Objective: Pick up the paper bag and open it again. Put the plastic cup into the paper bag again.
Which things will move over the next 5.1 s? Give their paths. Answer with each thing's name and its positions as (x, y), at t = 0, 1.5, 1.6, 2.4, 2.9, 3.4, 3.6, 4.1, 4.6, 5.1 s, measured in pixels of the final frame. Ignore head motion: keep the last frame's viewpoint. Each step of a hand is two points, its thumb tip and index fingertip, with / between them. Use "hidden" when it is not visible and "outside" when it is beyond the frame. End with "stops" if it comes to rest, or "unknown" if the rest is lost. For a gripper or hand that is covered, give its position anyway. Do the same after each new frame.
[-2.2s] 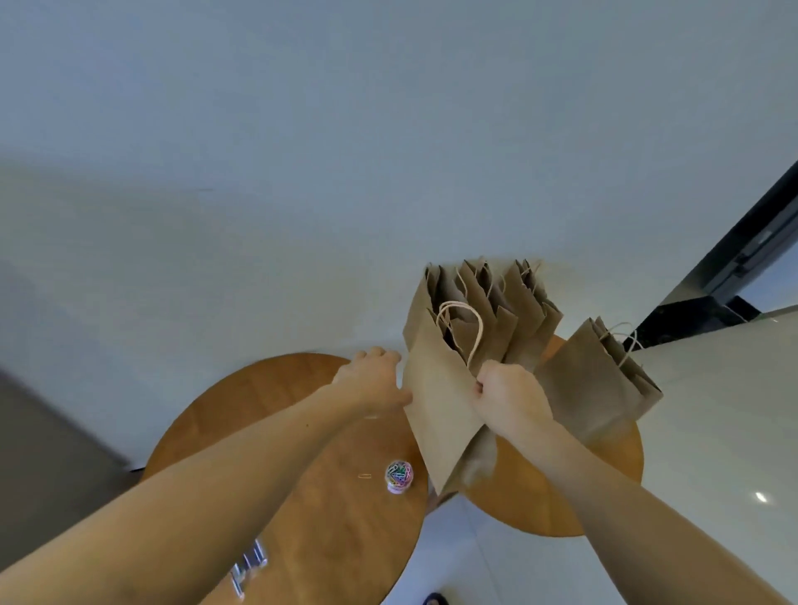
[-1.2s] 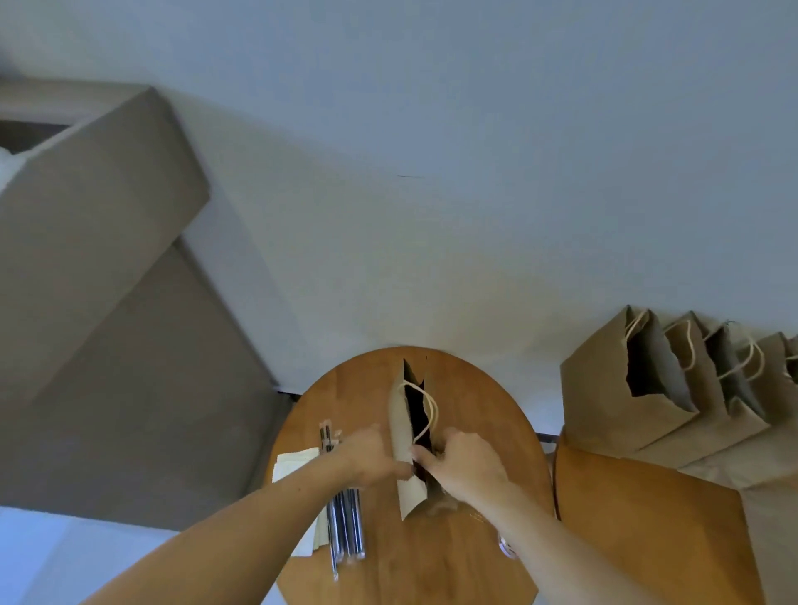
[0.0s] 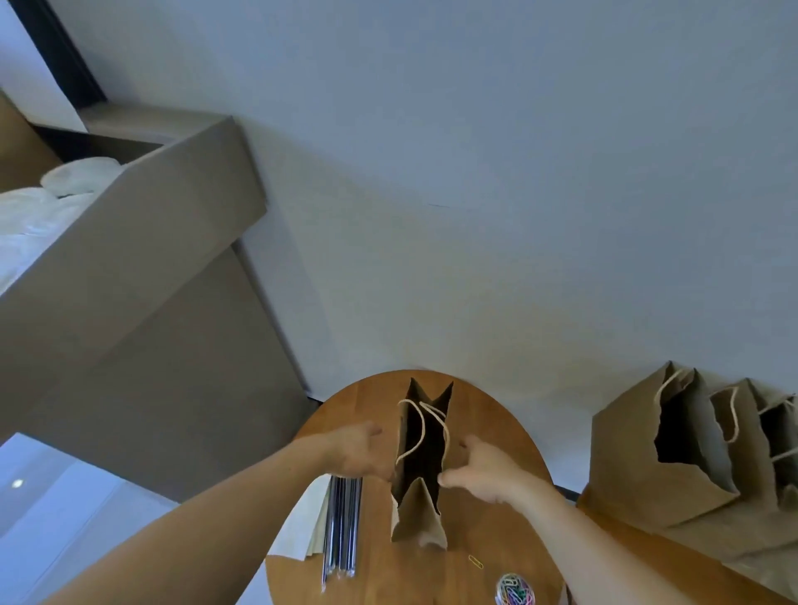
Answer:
brown paper bag: (420, 468) (420, 468) (420, 468) (420, 468) (420, 468) (409, 465) (416, 467) (416, 456) (414, 449) (413, 455)
clear plastic cup with lid: hidden outside (3, 299) (198, 184) (460, 349) (413, 365) (418, 388) (414, 444) hidden hidden
left hand: (398, 477)/(382, 429) outside outside (164, 192)/(171, 149) (376, 418)/(386, 366) (397, 449)/(385, 472) (388, 443)/(381, 467) (380, 452)/(375, 472) stops
right hand: (437, 477)/(458, 435) outside outside (174, 200)/(189, 89) (446, 358)/(468, 288) (400, 370)/(424, 314) (407, 399)/(423, 337) (413, 472)/(406, 409) (413, 474)/(408, 428) (406, 479)/(408, 435)

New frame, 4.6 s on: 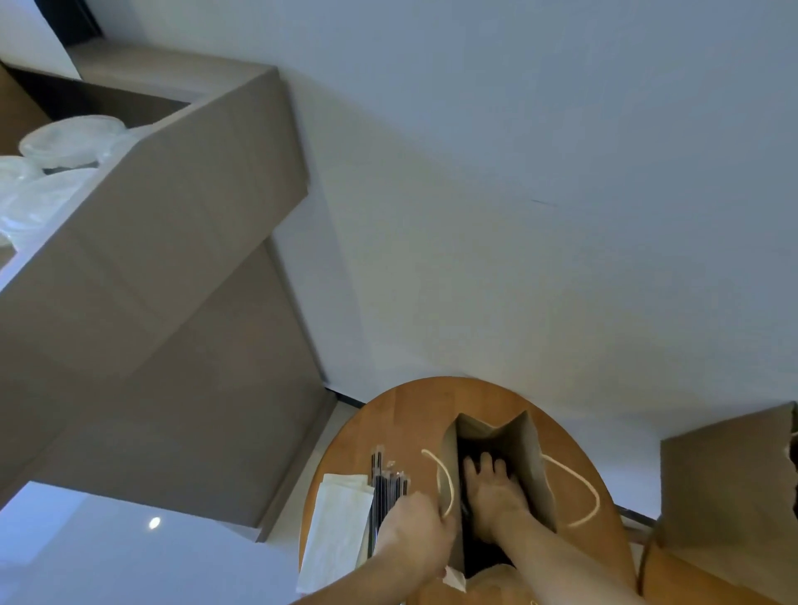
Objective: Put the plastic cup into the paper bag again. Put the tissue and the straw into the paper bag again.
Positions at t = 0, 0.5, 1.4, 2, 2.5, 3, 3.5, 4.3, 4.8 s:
white tissue: (335, 530) (335, 530) (335, 530) (333, 532) (341, 514) (350, 488) (350, 487) (347, 474) (358, 430)
wrapped black straw: hidden hidden hidden hidden hidden (402, 534) (403, 528) (389, 493) (361, 439)
left hand: (447, 504)/(443, 522) (447, 505)/(439, 523) (336, 478)/(339, 465) (322, 489)/(323, 477) (338, 498)/(330, 476) (337, 479)/(342, 484) (337, 473)/(344, 476) (335, 459)/(340, 462) (367, 413)/(367, 408)
right hand: (475, 513)/(465, 454) (465, 516)/(463, 461) (346, 482)/(350, 477) (365, 505)/(370, 518) (361, 500)/(360, 494) (400, 528)/(410, 520) (399, 528)/(401, 523) (386, 486)/(384, 485) (355, 425)/(365, 425)

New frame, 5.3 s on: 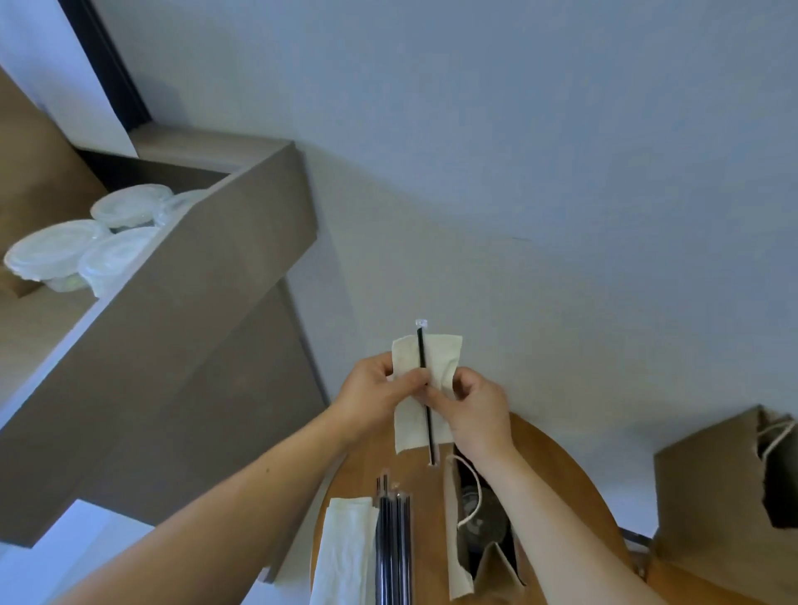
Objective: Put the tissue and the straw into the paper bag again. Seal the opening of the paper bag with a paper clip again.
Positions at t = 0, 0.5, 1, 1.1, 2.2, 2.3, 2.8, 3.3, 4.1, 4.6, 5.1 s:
brown paper bag: (480, 530) (480, 530) (503, 528) (497, 526) (491, 519) (486, 516) (478, 514) (494, 517) (506, 520) (512, 526) (513, 524)
white tissue: (424, 390) (507, 344) (486, 458) (482, 487) (480, 511) (480, 511) hidden hidden hidden hidden hidden
wrapped black straw: (426, 393) (502, 351) (501, 479) (490, 488) (480, 509) (480, 509) hidden hidden hidden hidden hidden
yellow paper clip: outside outside outside outside outside outside outside outside outside outside (515, 586)
left hand: (422, 372)/(425, 368) (443, 505)/(443, 461) (454, 503)/(455, 531) (453, 504)/(457, 537) (453, 511)/(453, 525) (458, 510)/(459, 519) (519, 544)/(509, 501) (483, 490)/(480, 513) (489, 480)/(487, 488) (499, 495)/(496, 495) (501, 488)/(497, 492)
right hand: (415, 382)/(427, 387) (494, 341)/(503, 340) (489, 458)/(496, 450) (486, 480)/(489, 475) (478, 437)/(482, 438) (493, 409)/(500, 399) (501, 446)/(478, 486) (537, 473)/(526, 428) (567, 559)/(564, 562) outside (515, 587)/(506, 571)

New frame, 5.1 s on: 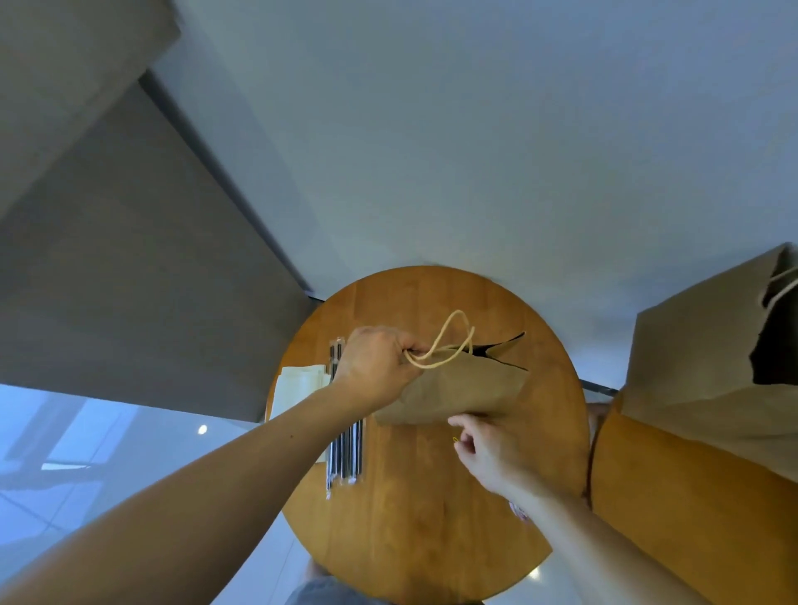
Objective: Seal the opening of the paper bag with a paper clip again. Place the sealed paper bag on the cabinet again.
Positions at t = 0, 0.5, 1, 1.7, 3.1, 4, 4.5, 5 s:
brown paper bag: (451, 387) (429, 393) (419, 391) (423, 386) (435, 384) (329, 402) hidden hidden
yellow paper clip: (456, 440) hidden hidden hidden (434, 347) (340, 309) hidden hidden
left hand: (432, 352)/(429, 356) (422, 345)/(424, 352) (425, 333)/(433, 335) (423, 332)/(409, 354) (381, 372)/(374, 316) (235, 351)/(250, 357) unknown
right hand: (455, 442)/(448, 428) (443, 343)/(446, 338) (437, 344)/(430, 335) (442, 351)/(440, 337) (484, 358)/(508, 300) (442, 319)/(437, 327) unknown

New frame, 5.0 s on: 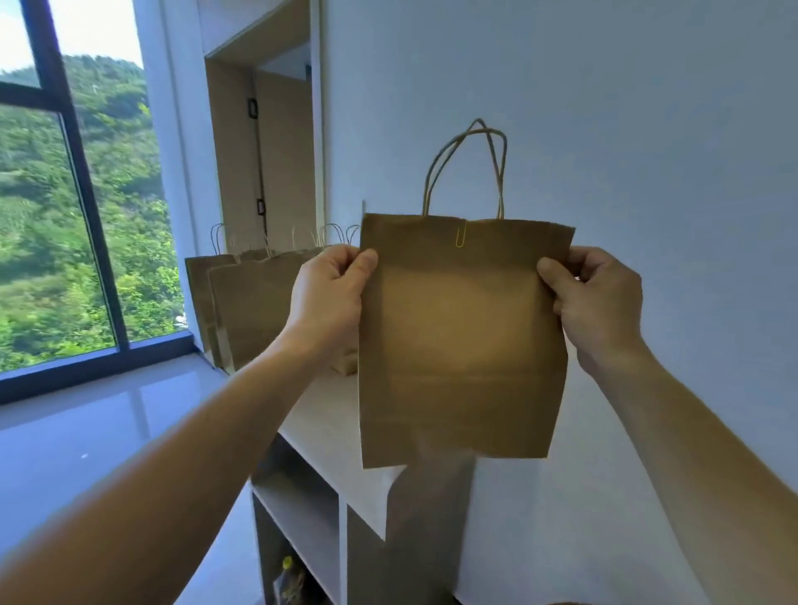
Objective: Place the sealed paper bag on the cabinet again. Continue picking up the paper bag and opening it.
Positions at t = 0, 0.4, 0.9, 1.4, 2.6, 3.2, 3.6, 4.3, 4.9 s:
brown paper bag: (461, 339) (336, 318) (281, 340) (288, 337) (285, 329) stops
yellow paper clip: (461, 233) (331, 237) (276, 280) (284, 281) hidden hidden hidden hidden hidden
left hand: (371, 249)/(380, 270) (261, 250)/(271, 264) (224, 298)/(222, 319) (238, 299)/(237, 315) (401, 358)/(370, 313) outside/(769, 520) outside unknown
right hand: (545, 253)/(550, 250) (392, 254)/(391, 256) (326, 282)/(322, 278) (331, 274)/(322, 272) (449, 371)/(463, 341) outside outside unknown

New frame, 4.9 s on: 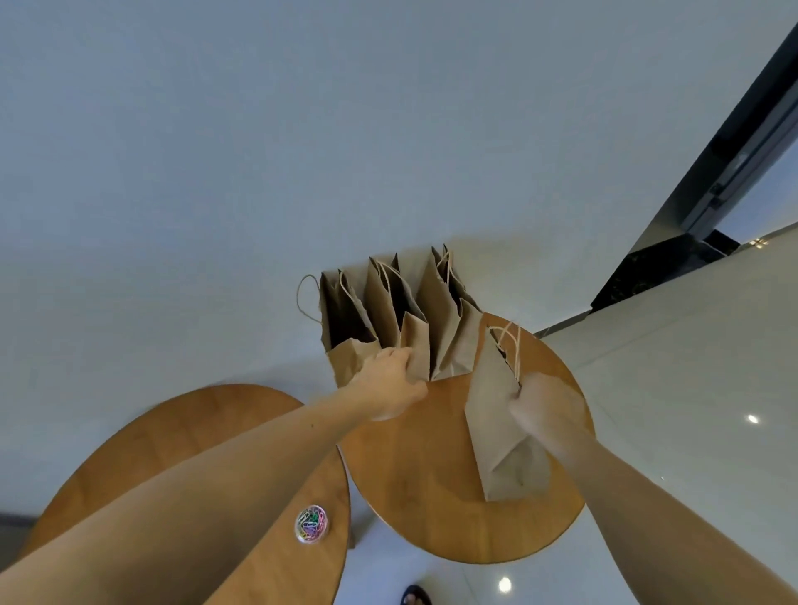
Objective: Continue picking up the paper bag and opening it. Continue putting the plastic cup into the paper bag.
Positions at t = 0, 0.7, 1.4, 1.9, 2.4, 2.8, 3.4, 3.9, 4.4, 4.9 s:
brown paper bag: (505, 418) outside outside outside outside outside outside hidden hidden hidden
left hand: (424, 382)/(409, 347) (106, 493)/(102, 448) (118, 557)/(104, 526) (51, 567)/(52, 583) (113, 535)/(98, 533) (60, 548)/(49, 509) outside unknown
right hand: (518, 393)/(524, 408) (199, 461)/(195, 483) (102, 555)/(154, 513) (205, 476)/(207, 475) (159, 519)/(191, 473) (158, 470)/(160, 429) outside unknown

